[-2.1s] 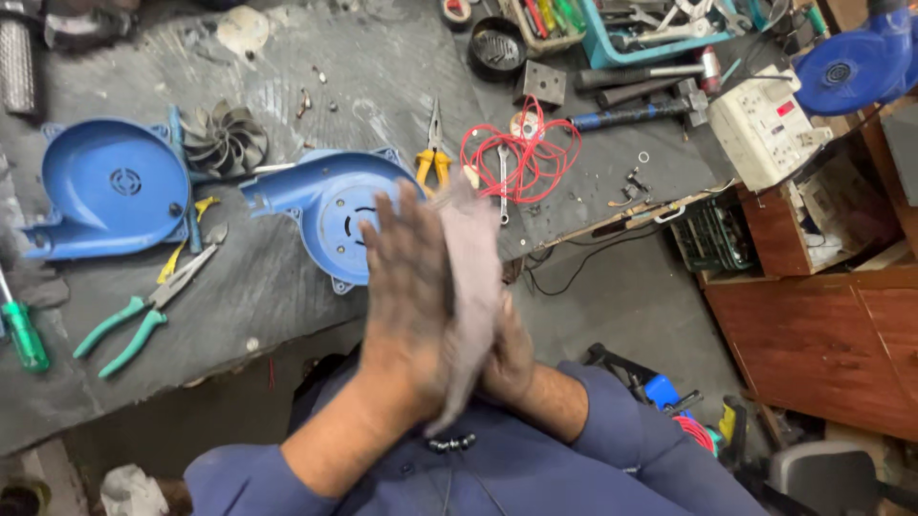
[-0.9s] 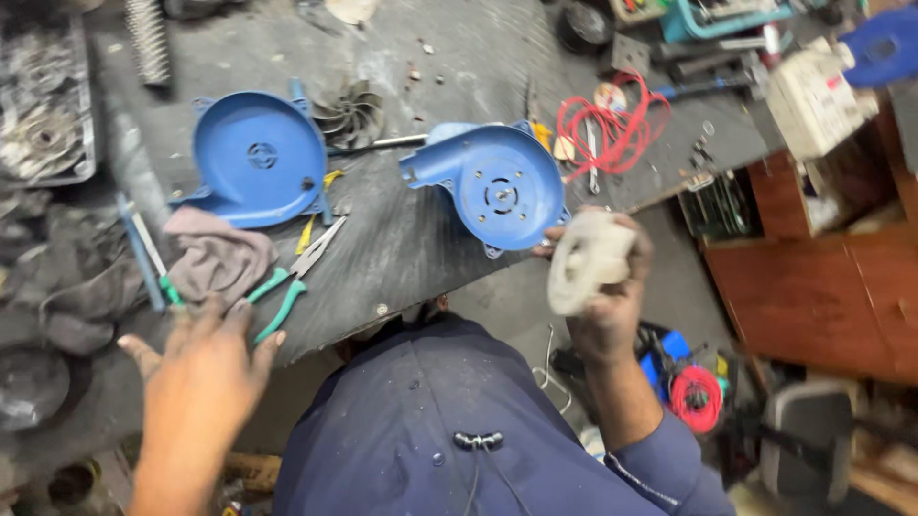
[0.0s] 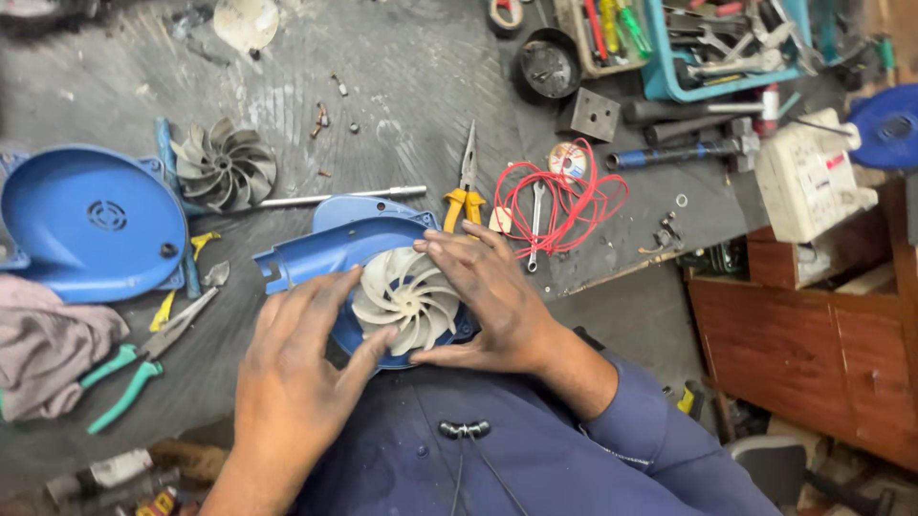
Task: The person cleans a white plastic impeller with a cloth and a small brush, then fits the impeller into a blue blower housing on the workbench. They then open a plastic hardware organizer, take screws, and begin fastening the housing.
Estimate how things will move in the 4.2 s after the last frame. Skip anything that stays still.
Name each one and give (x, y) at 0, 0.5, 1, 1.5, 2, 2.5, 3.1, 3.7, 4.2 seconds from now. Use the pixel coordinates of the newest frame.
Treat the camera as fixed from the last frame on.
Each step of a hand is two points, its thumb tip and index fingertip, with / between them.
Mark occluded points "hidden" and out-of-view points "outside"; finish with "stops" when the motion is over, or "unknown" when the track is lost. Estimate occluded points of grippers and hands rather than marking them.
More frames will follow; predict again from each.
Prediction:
white plastic impeller: (407, 301) (428, 346) (396, 296) (282, 267) (400, 308) (398, 302) stops
left hand: (389, 336)/(352, 271) (410, 399)/(390, 375) (381, 348)/(313, 301) (299, 330)/(218, 256) (368, 353)/(384, 317) (365, 344)/(378, 307) (394, 367)/(390, 322) (402, 355)/(374, 296) (403, 360)/(380, 302)
right hand: (416, 360)/(430, 246) (444, 385)/(454, 334) (427, 359)/(435, 258) (467, 227)/(455, 144) (436, 353)/(399, 259) (432, 357)/(403, 262) (431, 353)/(409, 274) (420, 347)/(386, 270) (430, 351)/(391, 276)

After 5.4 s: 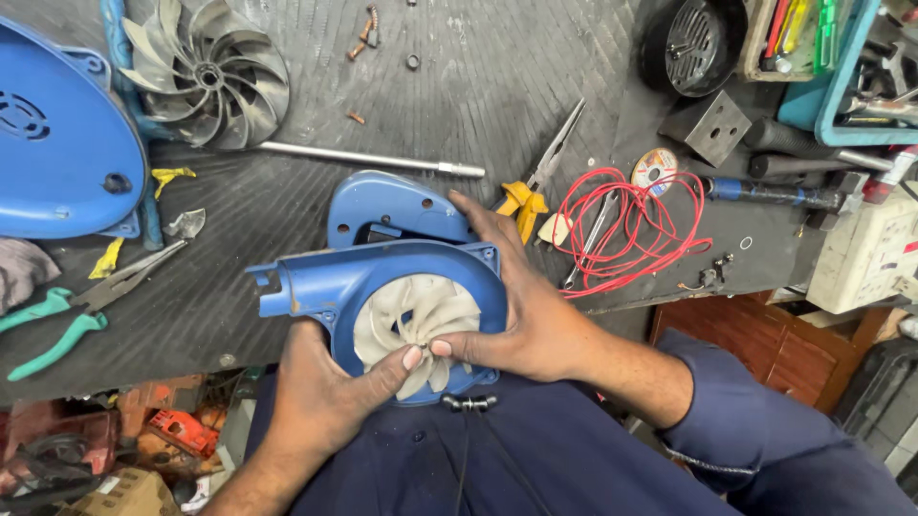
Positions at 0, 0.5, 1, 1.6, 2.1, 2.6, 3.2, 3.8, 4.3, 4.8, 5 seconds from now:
white plastic impeller: (417, 334) (418, 321) (418, 312) (413, 390) (379, 422) (364, 447) (391, 404) (422, 355) (423, 351) (437, 401) (436, 402)
blue blower housing with motor body: (404, 294) (408, 293) (410, 295) (412, 347) (408, 379) (389, 396) (395, 396) (421, 362) (420, 337) (423, 340) (424, 345)
red power cord with plug: (631, 229) (631, 229) (631, 229) (632, 262) (629, 332) (618, 341) (612, 348) (648, 295) stops
left hand: (417, 353)/(373, 281) (403, 346)/(338, 278) (403, 322)/(358, 261) (400, 402)/(356, 310) (361, 435)/(342, 380) (347, 431)/(333, 392) (350, 439)/(337, 402) (361, 313)/(374, 308) (355, 318)/(369, 306) (355, 315)/(356, 321) (353, 321)/(363, 314)
right hand: (438, 355)/(458, 196) (450, 343)/(496, 187) (441, 328)/(471, 179) (428, 408)/(483, 327) (382, 438)/(465, 403) (363, 438)/(445, 425) (365, 456)/(470, 411) (406, 434)/(461, 320) (429, 419)/(448, 324) (540, 465)/(533, 305) (551, 478)/(531, 315)

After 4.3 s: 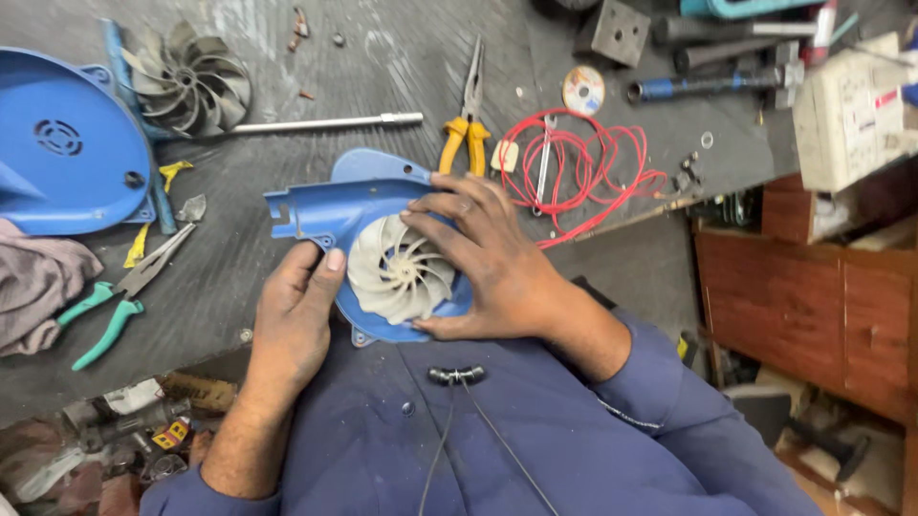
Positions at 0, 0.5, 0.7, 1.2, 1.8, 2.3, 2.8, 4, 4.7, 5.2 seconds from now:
left hand: (340, 254)/(355, 252) (339, 253)/(346, 267) (337, 256)/(351, 259) (319, 254)/(305, 256) (344, 288)/(356, 259) (353, 289)/(360, 262) (348, 284)/(359, 260) (339, 251)/(323, 233) (339, 265)/(331, 241) (357, 279)/(344, 252)
right hand: (419, 325)/(403, 217) (492, 289)/(467, 176) (506, 300)/(466, 184) (473, 294)/(439, 198) (451, 275)/(443, 231) (439, 255)/(444, 232) (442, 249)/(449, 233) (467, 257)/(468, 228) (561, 283)/(503, 220) (484, 281)/(465, 200)

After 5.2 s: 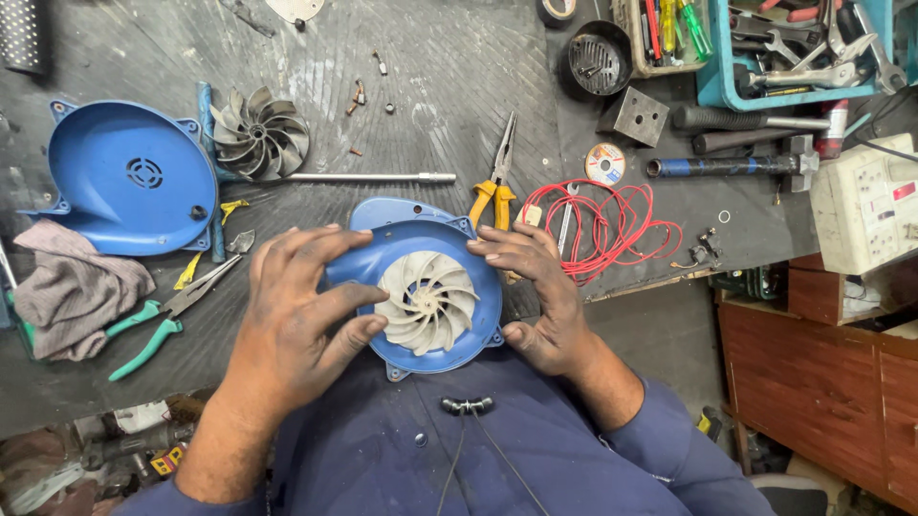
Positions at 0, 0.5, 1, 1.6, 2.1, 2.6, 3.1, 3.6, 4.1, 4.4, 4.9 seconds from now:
white plastic impeller: (425, 301) (425, 299) (425, 296) (429, 293) (430, 293) (431, 297) (583, 276) (777, 270) (689, 242) (524, 301) (413, 299)
blue blower housing with motor body: (419, 282) (416, 277) (416, 277) (411, 274) (411, 272) (419, 275) (528, 255) (718, 200) (656, 203) (504, 278) (402, 282)
blue blower cover with vent slots: (132, 178) (132, 178) (132, 178) (103, 165) stops
dirty dark grey impeller: (260, 133) (260, 133) (260, 133) (260, 133) (260, 133) (260, 133) (288, 128) (290, 111) (273, 105) stops
small metal nut: hidden hidden hidden hidden hidden hidden hidden (460, 263) (400, 260) (362, 258) (268, 336)
left hand: (383, 322)/(375, 296) (296, 153)/(282, 134) (223, 208)/(216, 199) (234, 255)/(180, 227) (194, 242)/(180, 244) (291, 188)/(269, 153) (309, 164)/(276, 94) (325, 177)/(324, 107) (456, 279)/(448, 270) (362, 266)/(354, 254) (264, 337)/(257, 327)
right hand: (501, 335)/(489, 258) (521, 334)/(505, 268) (572, 324)/(528, 294) (479, 268)/(482, 236) (487, 258)/(492, 223) (483, 259)/(483, 235) (589, 238)/(578, 228) (771, 205)/(752, 198) (738, 222)/(726, 203) (594, 262)/(590, 243) (469, 267)/(476, 234)

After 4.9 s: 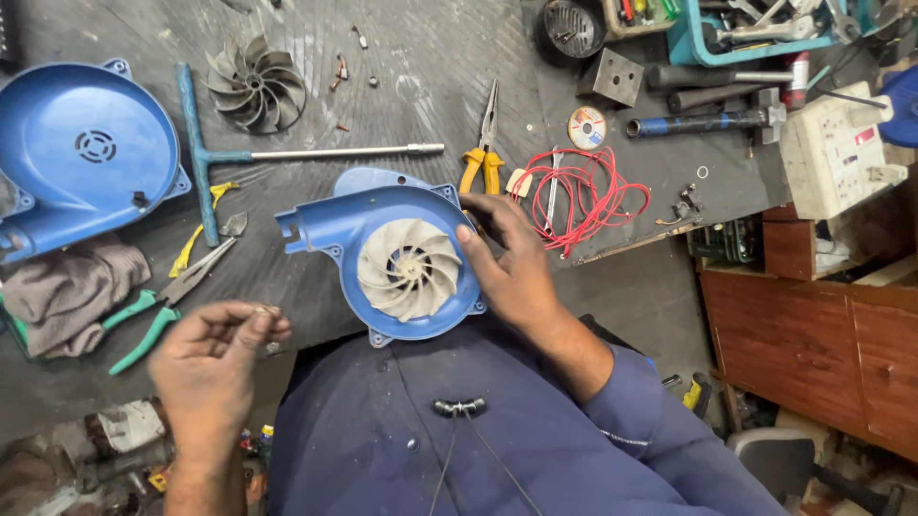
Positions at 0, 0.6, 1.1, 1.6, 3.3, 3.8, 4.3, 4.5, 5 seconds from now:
white plastic impeller: (409, 268) (407, 288) stops
blue blower housing with motor body: (397, 251) (397, 270) stops
small metal nut: (268, 311) (349, 348) (322, 390) (287, 497) hidden hidden hidden hidden hidden
left hand: (263, 316)/(255, 307) (342, 355)/(353, 336) (340, 388)/(348, 369) (321, 468)/(321, 455) unknown
right hand: (463, 229)/(466, 197) (407, 350)/(411, 329) (332, 403)/(315, 392) (309, 508)/(279, 512) unknown

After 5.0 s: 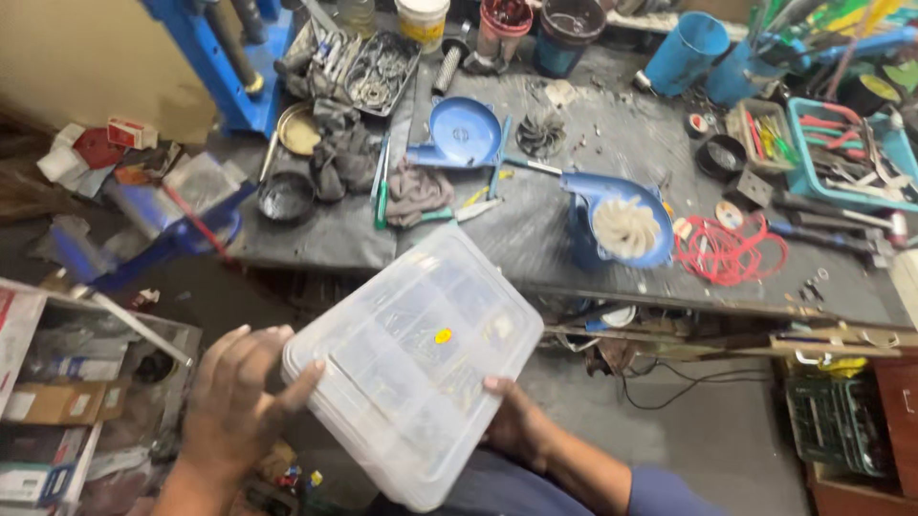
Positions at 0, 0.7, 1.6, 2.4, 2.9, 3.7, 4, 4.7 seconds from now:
clear plastic hardware organizer: (416, 358) (435, 257) (437, 248) stops
clear organizer lid with yellow sticker: (419, 351) (437, 248) (441, 237) (367, 174) (378, 176) stops
left hand: (294, 368)/(324, 355) (363, 209)/(352, 182) (370, 210)/(345, 187) (349, 176)/(347, 153) (522, 285)/(526, 280) (520, 293)/(516, 290) (520, 283)/(520, 275) (518, 297)/(518, 295)
right hand: (482, 372)/(446, 365) (469, 292)/(461, 320) (543, 284)/(537, 303) (556, 237)/(559, 245) (560, 351)/(546, 343) (570, 360)/(564, 355) (572, 358)/(566, 354) (562, 338)/(552, 341)

